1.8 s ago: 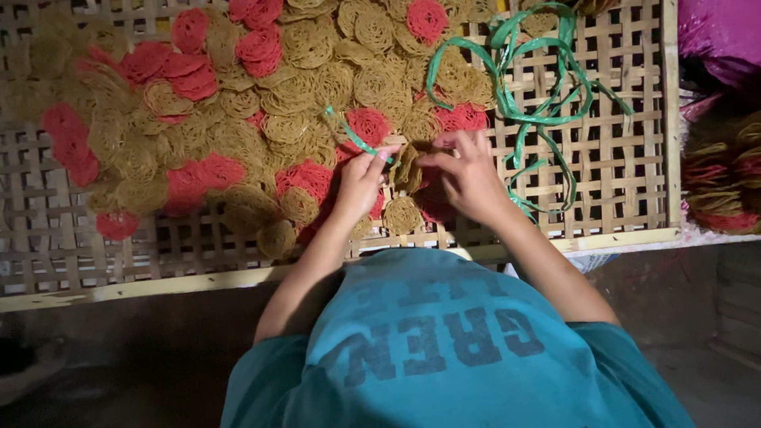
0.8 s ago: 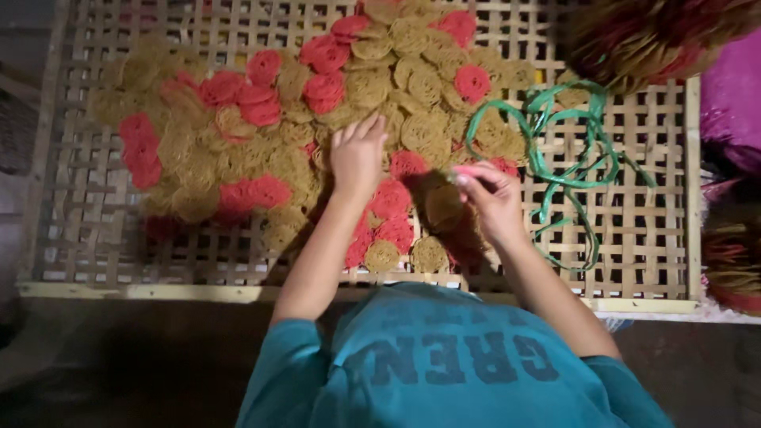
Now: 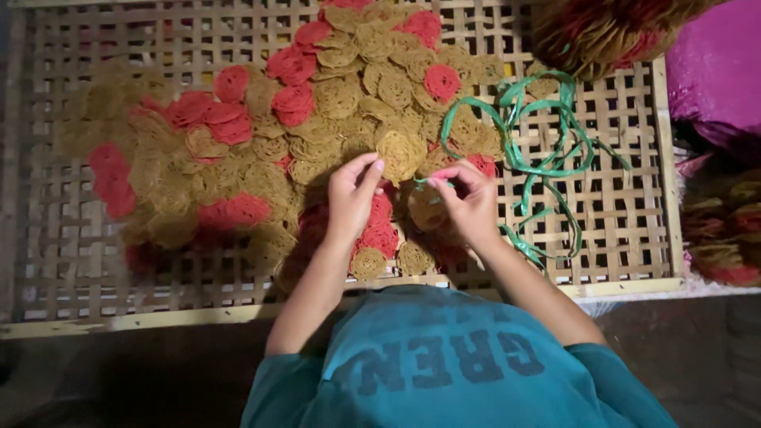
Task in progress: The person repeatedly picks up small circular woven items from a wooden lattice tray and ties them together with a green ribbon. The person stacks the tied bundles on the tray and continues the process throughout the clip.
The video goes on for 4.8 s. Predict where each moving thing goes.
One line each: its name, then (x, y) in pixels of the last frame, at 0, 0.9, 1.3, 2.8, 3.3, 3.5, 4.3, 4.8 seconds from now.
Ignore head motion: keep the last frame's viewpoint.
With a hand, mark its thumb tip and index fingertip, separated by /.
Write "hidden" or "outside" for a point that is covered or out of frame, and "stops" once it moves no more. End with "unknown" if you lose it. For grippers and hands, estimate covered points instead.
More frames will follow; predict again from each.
green ribbon strung with woven discs: (428, 206) (422, 215) (423, 210) (426, 211) (420, 217) (417, 218) (417, 211) (416, 209)
tan woven disc: (398, 156) (398, 203) hidden hidden hidden hidden hidden hidden
tan woven disc: hidden hidden hidden (315, 121) (386, 187) (387, 186) (415, 205) hidden
left hand: (381, 163)/(383, 155) (412, 203)/(413, 186) (394, 187)/(396, 182) (301, 119)/(300, 119) (380, 197)/(381, 191) (386, 202)/(385, 195) (405, 183)/(401, 178) (406, 204)/(401, 182)
right hand: (432, 181)/(435, 181) (418, 196)/(416, 196) (416, 198)/(415, 190) (430, 196)/(433, 190) (403, 202)/(404, 196) (402, 204)/(404, 197) (433, 197)/(426, 183) (403, 191)/(395, 182)

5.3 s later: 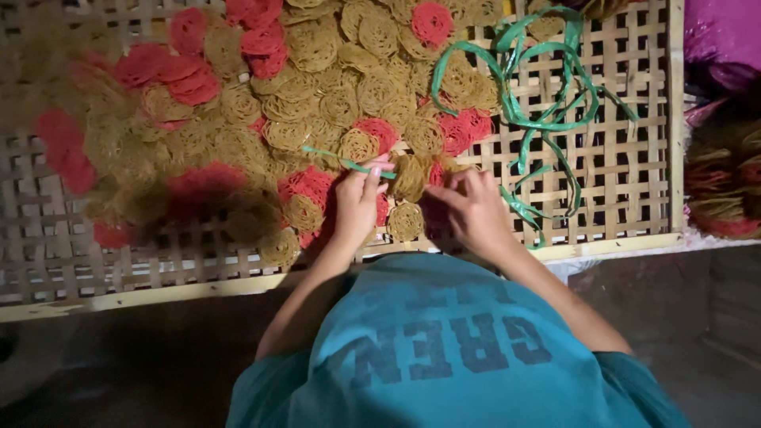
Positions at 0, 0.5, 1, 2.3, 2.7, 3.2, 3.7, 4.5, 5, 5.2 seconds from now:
green ribbon strung with woven discs: (416, 176) (410, 175) (410, 177) (405, 187) (420, 188) (418, 177) (406, 187) (406, 208) (415, 219) (409, 227)
tan woven disc: hidden hidden hidden hidden (252, 99) (238, 90) (364, 153) (385, 195) hidden hidden
left hand: (376, 168)/(389, 165) (367, 164)/(385, 166) (366, 166)/(384, 169) (390, 182)/(396, 177) (384, 173)/(386, 165) (247, 96)/(249, 79) (336, 157)/(343, 150) (392, 185)/(393, 176) (387, 186)/(409, 187) (396, 176)/(402, 179)
right hand: (453, 210)/(428, 187) (439, 207)/(412, 183) (454, 194)/(424, 169) (403, 176)/(397, 151) (432, 147)/(428, 147) (426, 146)/(424, 143) (393, 165)/(395, 157) (402, 186)/(401, 185) (415, 205)/(401, 195) (410, 202)/(404, 193)

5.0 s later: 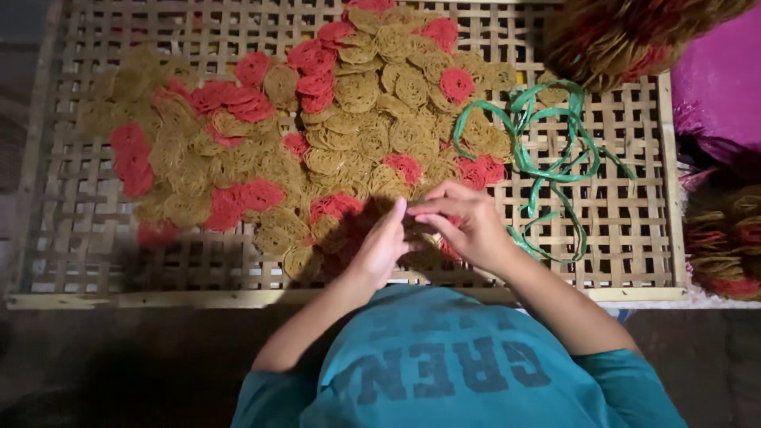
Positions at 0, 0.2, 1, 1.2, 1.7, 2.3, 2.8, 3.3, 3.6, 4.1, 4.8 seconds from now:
green ribbon strung with woven discs: (426, 235) (420, 244) (426, 214) (429, 218) (427, 216) (427, 214) (430, 221) (432, 216) (437, 215) (428, 215) (419, 210)
left hand: (402, 206)/(421, 210) (410, 200)/(415, 203) (413, 193)/(413, 191) (417, 198)/(416, 195) (419, 195)/(420, 191) (420, 196)/(419, 196) (425, 207)/(424, 207) (425, 200)/(421, 193) (428, 204)/(425, 200) (421, 203)/(415, 178) (374, 157)/(372, 157)
right hand: (427, 219)/(415, 209) (422, 219)/(418, 209) (427, 193)/(423, 188) (431, 194)/(426, 186) (429, 197)/(432, 191) (430, 199)/(433, 192) (430, 201)/(431, 198) (435, 194)/(436, 191) (448, 186)/(451, 186) (440, 183)/(439, 183) (430, 198)/(431, 196)

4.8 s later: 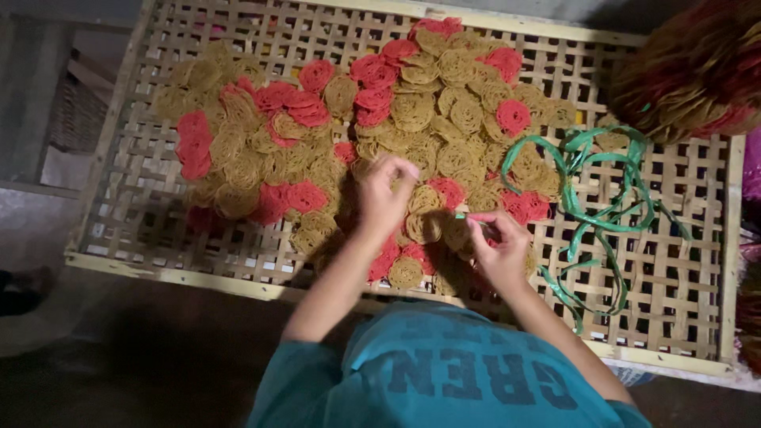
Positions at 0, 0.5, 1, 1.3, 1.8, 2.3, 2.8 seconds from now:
tan woven disc: hidden (392, 164) (428, 211) (434, 212) (441, 207) (452, 205) (456, 220)
left hand: (419, 174)/(418, 174) (379, 155)/(377, 151) (414, 211)/(412, 206) (425, 217)/(418, 210) (431, 211)/(435, 202) (440, 215)/(443, 200) (439, 208)/(442, 203)
right hand: (469, 221)/(470, 219) (456, 219)/(458, 217) (447, 222)/(451, 217) (445, 224)/(449, 220) (452, 213)/(455, 205) (464, 215)/(461, 205) (470, 221)/(468, 206)

